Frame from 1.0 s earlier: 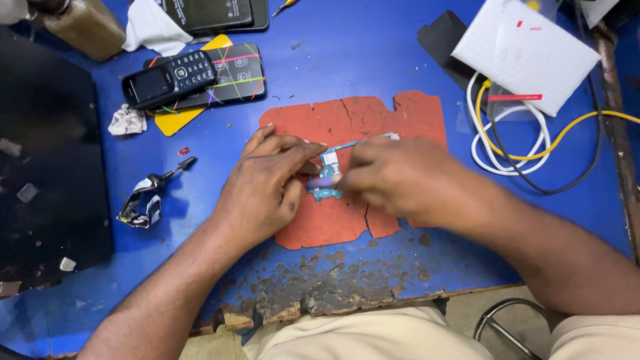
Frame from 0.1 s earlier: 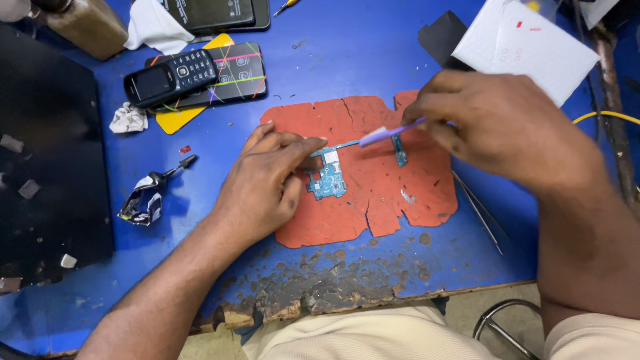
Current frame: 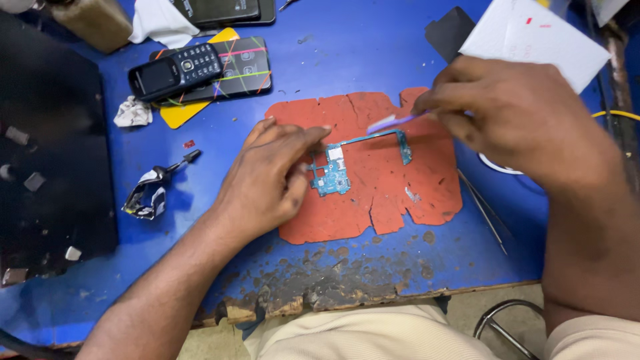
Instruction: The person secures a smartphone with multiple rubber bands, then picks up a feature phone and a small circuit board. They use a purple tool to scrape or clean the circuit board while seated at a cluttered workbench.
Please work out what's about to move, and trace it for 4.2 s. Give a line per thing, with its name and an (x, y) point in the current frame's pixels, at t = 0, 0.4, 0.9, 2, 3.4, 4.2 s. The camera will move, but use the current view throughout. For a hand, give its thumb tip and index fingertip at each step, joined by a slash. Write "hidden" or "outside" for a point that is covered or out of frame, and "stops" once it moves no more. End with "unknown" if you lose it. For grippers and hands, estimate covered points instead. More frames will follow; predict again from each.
purple toothbrush: (402, 121) (418, 113) (369, 154) (350, 168) (360, 164) (372, 158)
small blue circuit board: (335, 169) (336, 164) (335, 151) stops
left hand: (297, 176)/(324, 129) (324, 199)/(332, 122) (326, 188)/(323, 110) (324, 188)/(327, 113) stops
right hand: (444, 120)/(426, 109) (448, 123)/(428, 101) (396, 160)/(384, 145) (392, 171)/(380, 161) (401, 170)/(391, 161) (392, 172)/(379, 163)

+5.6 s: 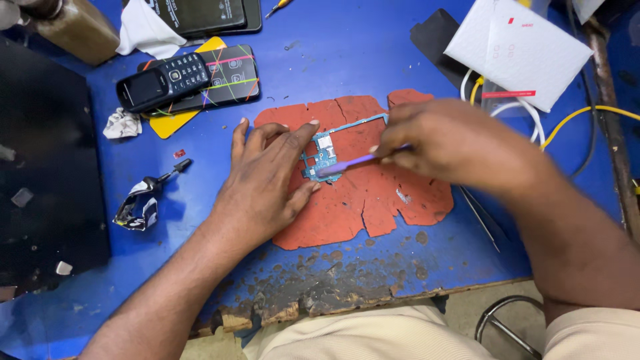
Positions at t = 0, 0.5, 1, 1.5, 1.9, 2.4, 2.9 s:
purple toothbrush: (362, 159) (350, 168) (365, 157) (343, 171) (347, 168) (362, 158) (342, 170)

